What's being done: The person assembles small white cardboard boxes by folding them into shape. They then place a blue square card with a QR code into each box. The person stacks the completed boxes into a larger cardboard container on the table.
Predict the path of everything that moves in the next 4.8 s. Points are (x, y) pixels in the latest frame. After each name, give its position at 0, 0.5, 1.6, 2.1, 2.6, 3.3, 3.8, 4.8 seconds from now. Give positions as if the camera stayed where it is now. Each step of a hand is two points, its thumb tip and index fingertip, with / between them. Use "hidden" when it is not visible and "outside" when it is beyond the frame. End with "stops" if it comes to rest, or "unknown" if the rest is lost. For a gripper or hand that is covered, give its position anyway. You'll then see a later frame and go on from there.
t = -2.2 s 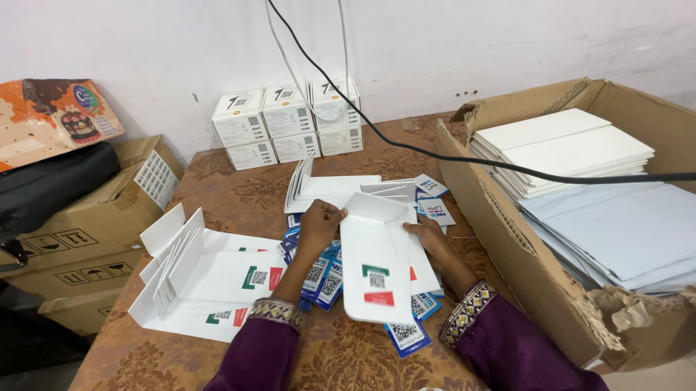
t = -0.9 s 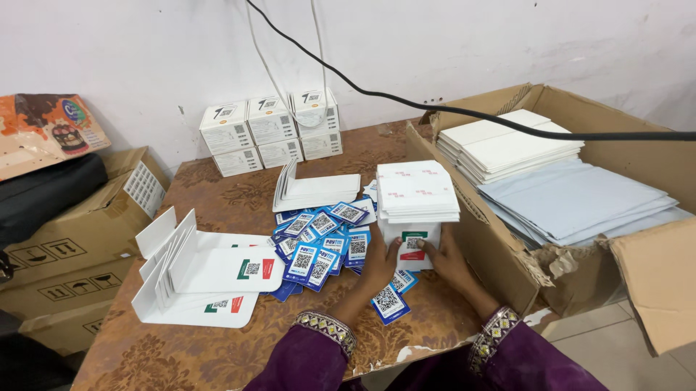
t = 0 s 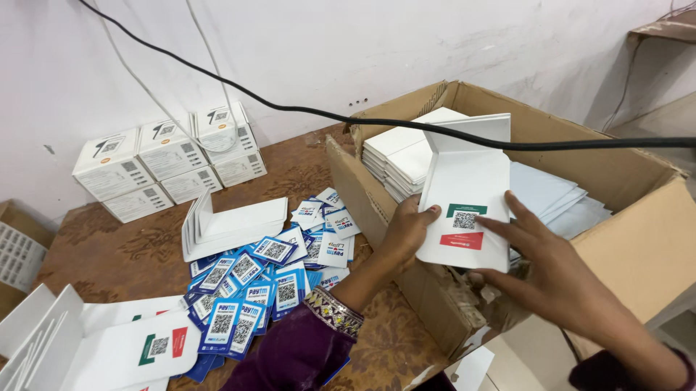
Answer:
stack of white folded QR cards: (468, 198) (444, 132) (423, 139) stops
left hand: (439, 205)/(442, 199) (429, 144)/(414, 150) (351, 204)/(354, 198) (244, 256)/(250, 244) (213, 261)/(246, 251) (210, 259)/(246, 251) (210, 260)/(243, 255) (231, 274)/(230, 259)
right hand: (477, 279)/(478, 218) (484, 161)/(481, 134) (384, 217)/(373, 205) (291, 244)/(286, 242) (259, 219)/(263, 196) (270, 235)/(277, 229) (252, 251)/(250, 246) (273, 242)/(281, 225)

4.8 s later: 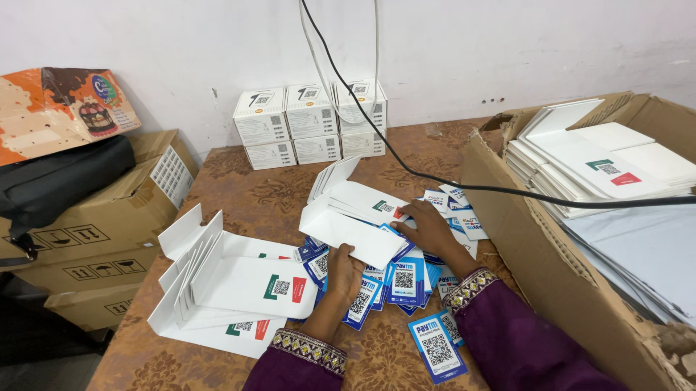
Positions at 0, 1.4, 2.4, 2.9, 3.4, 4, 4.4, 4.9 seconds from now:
stack of white folded QR cards: (361, 201) (361, 201) (361, 201) (361, 206) (358, 203) (360, 202) (355, 201) (343, 225)
white folded QR card: (350, 232) (335, 231) (338, 233) (331, 233) (336, 233) stops
white folded QR card: hidden hidden hidden hidden (359, 203) (363, 202) (366, 200) (394, 195)
left hand: (352, 246)/(350, 231) (344, 235)/(346, 231) (343, 245)/(337, 235) (343, 240)/(336, 231) (349, 243)/(336, 234) (343, 246)/(332, 237) (345, 247)/(335, 237) (347, 246)/(339, 235)
right hand: (395, 226)/(403, 211) (385, 266)/(382, 258) (384, 231)/(403, 207) (402, 236)/(402, 213) (394, 220)/(400, 206) (395, 224)/(409, 208) (396, 223)/(412, 209) (444, 196)/(443, 187)

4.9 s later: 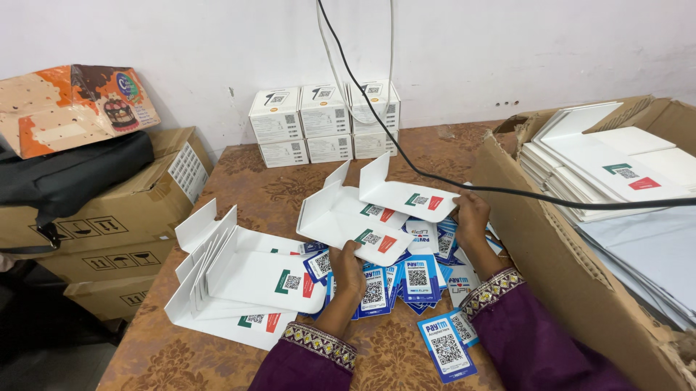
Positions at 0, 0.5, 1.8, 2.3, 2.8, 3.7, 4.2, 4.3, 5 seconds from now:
stack of white folded QR cards: (353, 223) (363, 221) (351, 227) (360, 224) (433, 252) (441, 262) stops
white folded QR card: (405, 194) (367, 222) hidden hidden hidden hidden hidden hidden hidden
white folded QR card: hidden (365, 199) (408, 186) (366, 226) (439, 252) hidden hidden hidden hidden
left hand: (357, 243)/(349, 232) (373, 243)/(355, 228) (357, 239)/(345, 230) (367, 244)/(360, 232) (409, 262)/(410, 271) (301, 319)/(305, 260) (320, 308)/(297, 251) (321, 307)/(300, 252) (321, 305)/(299, 243)
right hand: (455, 196)/(455, 188) (418, 213)/(416, 208) (465, 190)/(464, 187) (421, 239)/(421, 236) (450, 259)/(440, 248) (447, 264)/(436, 249) stops

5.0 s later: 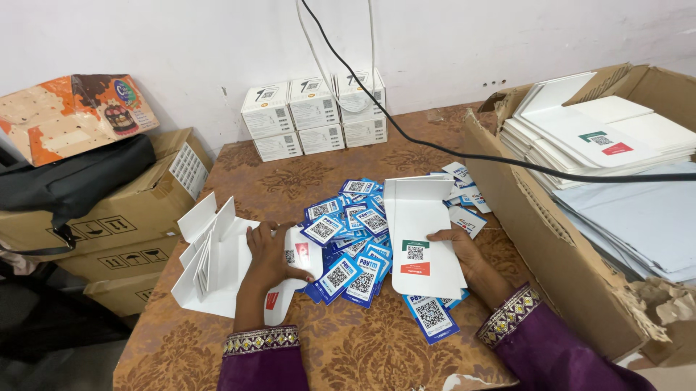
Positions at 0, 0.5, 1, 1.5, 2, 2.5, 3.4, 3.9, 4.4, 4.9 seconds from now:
stack of white folded QR cards: (423, 238) (424, 237) (423, 226) (428, 239) (413, 245) (416, 242) (433, 243) (412, 242) stops
white folded QR card: (266, 250) (318, 252) (409, 250) (409, 247) (408, 249) (415, 241) hidden hidden hidden hidden
white folded QR card: hidden (256, 250) (256, 250) (256, 250) (256, 250) (254, 252) (396, 230) (401, 245) stops
left hand: (314, 281)/(292, 225) (365, 256)/(354, 258) (454, 269)/(454, 258) (422, 319)/(412, 245) (355, 236)/(338, 215) (301, 249)/(286, 235) (399, 280)/(399, 262) (420, 314)/(413, 277) (378, 256)/(373, 238) (313, 254)/(275, 242)
right hand: (429, 239)/(422, 221) (428, 238)/(421, 224) (441, 223)/(427, 228) (425, 230)/(423, 222) (415, 245)/(415, 227) (418, 242)/(415, 228) (443, 211)/(421, 216) (419, 240)/(415, 230) stops

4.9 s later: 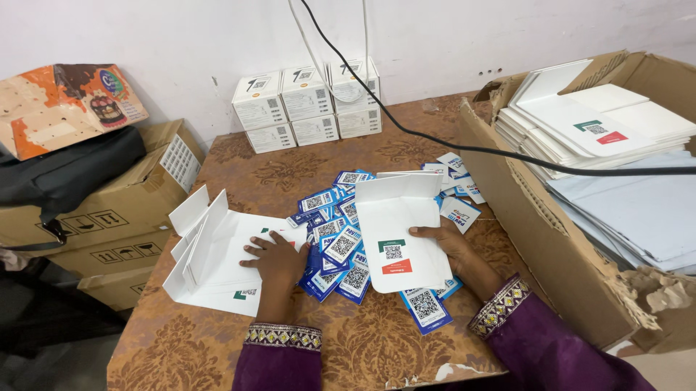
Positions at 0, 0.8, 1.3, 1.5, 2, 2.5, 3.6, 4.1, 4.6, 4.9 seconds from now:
white folded QR card: (246, 250) (333, 196) (403, 234) (401, 232) (403, 232) (402, 231) (413, 230) hidden hidden hidden
white folded QR card: hidden (241, 250) (241, 250) (241, 250) (241, 250) (241, 252) (360, 201) (412, 237) stops
left hand: (307, 245)/(269, 233) (340, 233)/(340, 214) (418, 294)/(419, 270) (420, 293)/(415, 267) (352, 235)/(347, 229) (302, 244)/(267, 235) (345, 256)/(352, 239) (431, 298)/(424, 277) (304, 256)/(265, 237) (302, 264)/(277, 239)
right hand: (411, 233)/(410, 219) (414, 231)/(413, 218) (424, 222)/(416, 220) (428, 220)/(415, 222) (414, 230)/(412, 218) stops

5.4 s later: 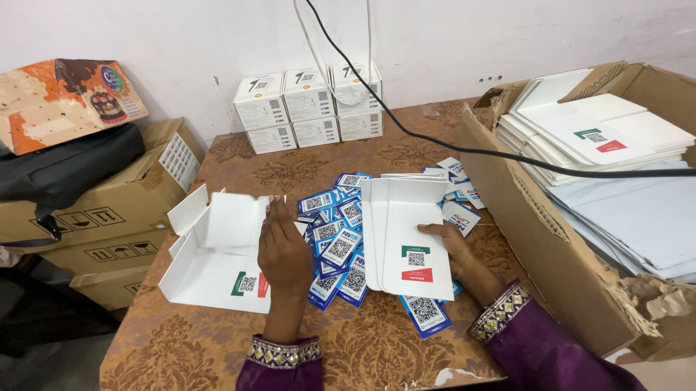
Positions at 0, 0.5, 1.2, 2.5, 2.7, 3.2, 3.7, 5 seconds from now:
white folded QR card: (248, 230) (405, 238) (410, 240) (414, 238) (412, 239) hidden hidden hidden
white folded QR card: (253, 232) (253, 232) (247, 233) (281, 204) (286, 203) (403, 238) stops
left hand: (289, 220)/(279, 200) (406, 291)/(419, 275) (301, 246)/(274, 233) (301, 227)/(296, 203) (303, 223)/(299, 203) (398, 283)/(405, 268) (361, 246)/(357, 236) (272, 258)/(247, 240)
right hand: (420, 228)/(413, 227) (442, 205)/(421, 210) (419, 231)/(418, 225) (419, 231)/(415, 224) (420, 229)/(416, 227) (442, 207)/(419, 213) (419, 230)/(416, 225) (419, 229)/(415, 226)

